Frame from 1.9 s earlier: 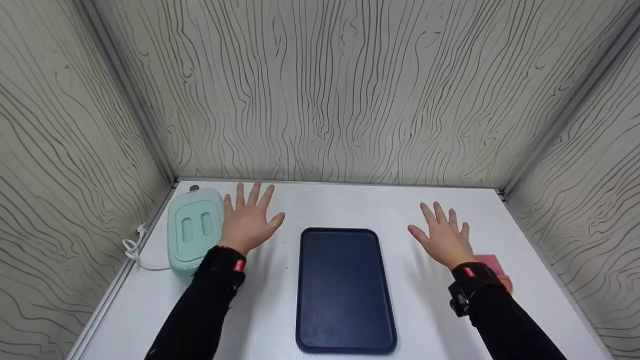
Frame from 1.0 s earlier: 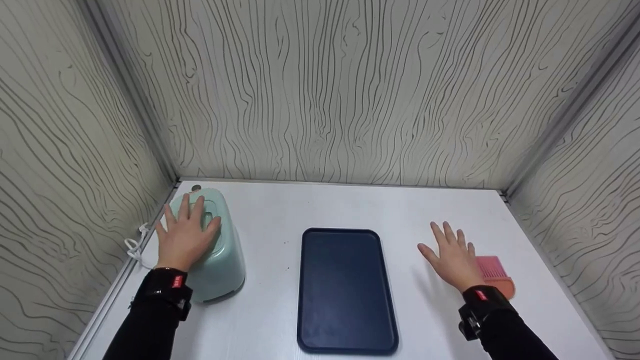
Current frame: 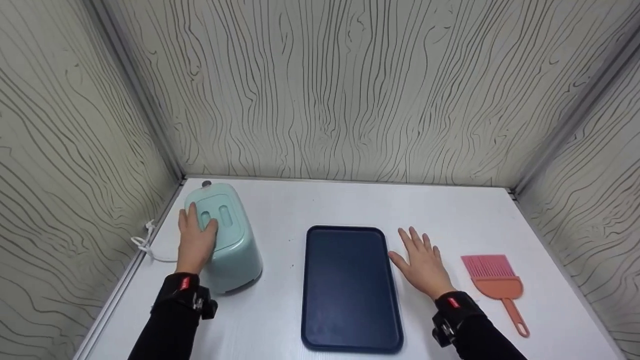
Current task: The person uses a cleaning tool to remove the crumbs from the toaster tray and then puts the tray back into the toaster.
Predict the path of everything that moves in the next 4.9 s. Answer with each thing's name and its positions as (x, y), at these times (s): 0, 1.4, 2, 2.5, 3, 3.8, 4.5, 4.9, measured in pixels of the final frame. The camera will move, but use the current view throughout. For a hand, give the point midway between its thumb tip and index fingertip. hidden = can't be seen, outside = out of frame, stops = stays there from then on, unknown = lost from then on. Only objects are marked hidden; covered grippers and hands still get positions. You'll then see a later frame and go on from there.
mint green toaster: (225, 238) (255, 228) (260, 223) stops
left hand: (210, 220) (247, 215) (256, 212) stops

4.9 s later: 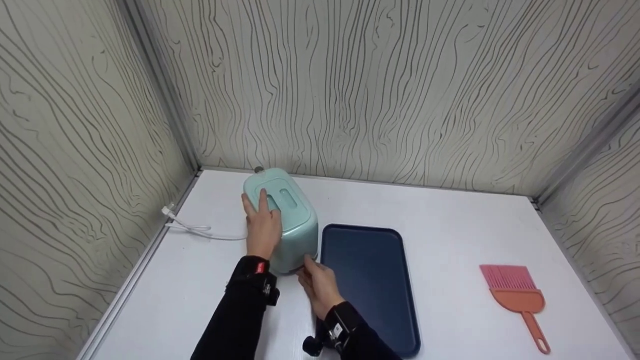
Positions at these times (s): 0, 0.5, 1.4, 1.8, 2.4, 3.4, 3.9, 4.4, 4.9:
right hand: (312, 267) (311, 268) (312, 276) (310, 277) (311, 284) (313, 288) (314, 291) (317, 294) (318, 296)

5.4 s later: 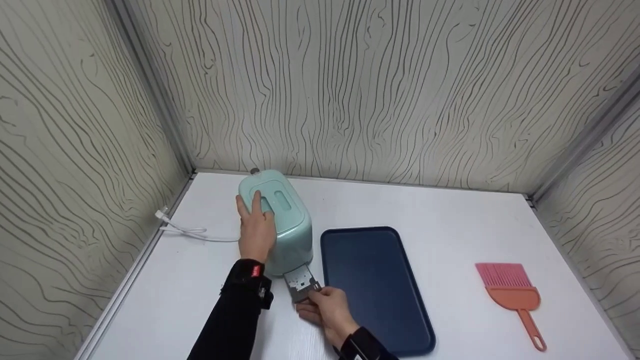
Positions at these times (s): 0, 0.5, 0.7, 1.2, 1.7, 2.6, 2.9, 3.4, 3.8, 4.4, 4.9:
metal crumb tray: (300, 281) (301, 282) (301, 282) (301, 283) (302, 286) (303, 290) (304, 291) (305, 293) (307, 294) (311, 294) (315, 296)
right hand: (316, 302) (318, 305) (318, 305) (319, 307) (321, 310) (324, 317) (325, 317) (327, 319) (332, 321) (342, 322) (348, 325)

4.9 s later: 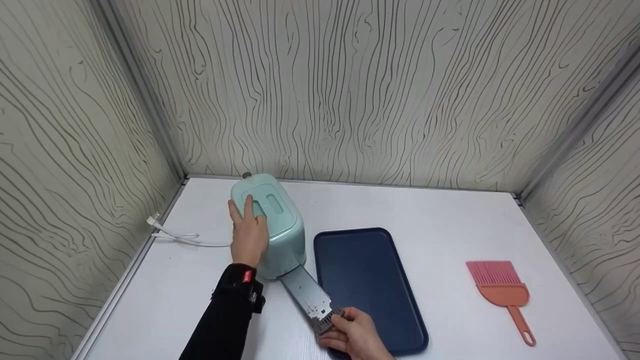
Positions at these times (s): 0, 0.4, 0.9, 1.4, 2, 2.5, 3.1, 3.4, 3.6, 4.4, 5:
metal crumb tray: (309, 298) (315, 299) (334, 288) (344, 279) (358, 268) (357, 266) (360, 268) (359, 270) (361, 270) (367, 270) (369, 277)
left hand: (261, 213) (261, 212) (266, 212) (316, 225) (364, 303) (374, 312) (372, 314) (373, 316) (372, 316) (362, 309) (357, 306)
right hand: (342, 326) (348, 328) (364, 320) (372, 311) (384, 301) (382, 302) (383, 304) (384, 307) (382, 308) (376, 313) (365, 320)

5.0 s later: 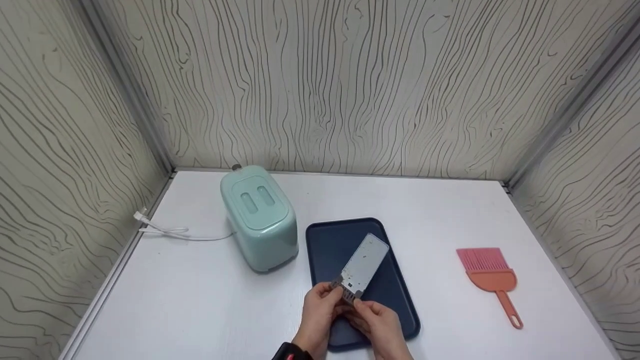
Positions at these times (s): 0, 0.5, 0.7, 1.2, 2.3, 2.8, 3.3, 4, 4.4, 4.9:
metal crumb tray: (362, 267) (362, 272) (360, 272) (350, 270) (350, 275) stops
orange hand brush with pink bristles: (491, 276) (491, 276) (491, 276) (491, 276) (491, 276) (492, 275) (493, 279) (500, 284) (482, 291) (481, 289)
left hand: (351, 295) (345, 292) (341, 290) (331, 285) stops
right hand: (359, 309) (349, 311) (349, 314) (407, 308) (521, 305) (520, 321) (519, 320) (539, 286) (503, 278) (498, 283)

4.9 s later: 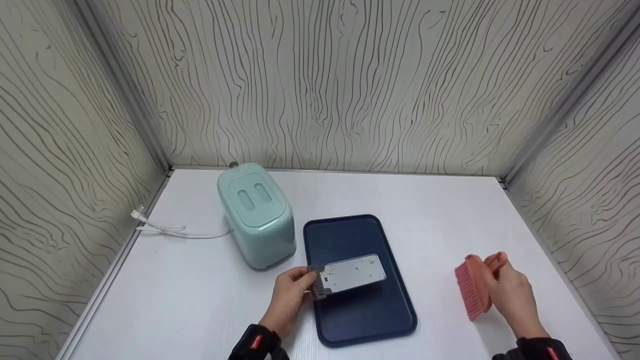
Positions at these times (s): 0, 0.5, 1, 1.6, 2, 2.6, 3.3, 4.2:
orange hand brush with pink bristles: (477, 284) (459, 252) (370, 235) (347, 239) (361, 240) (388, 238) (389, 234) (341, 250)
right hand: (493, 278) (480, 248) (394, 226) (368, 230) (382, 229) (408, 230) (409, 227) (364, 239)

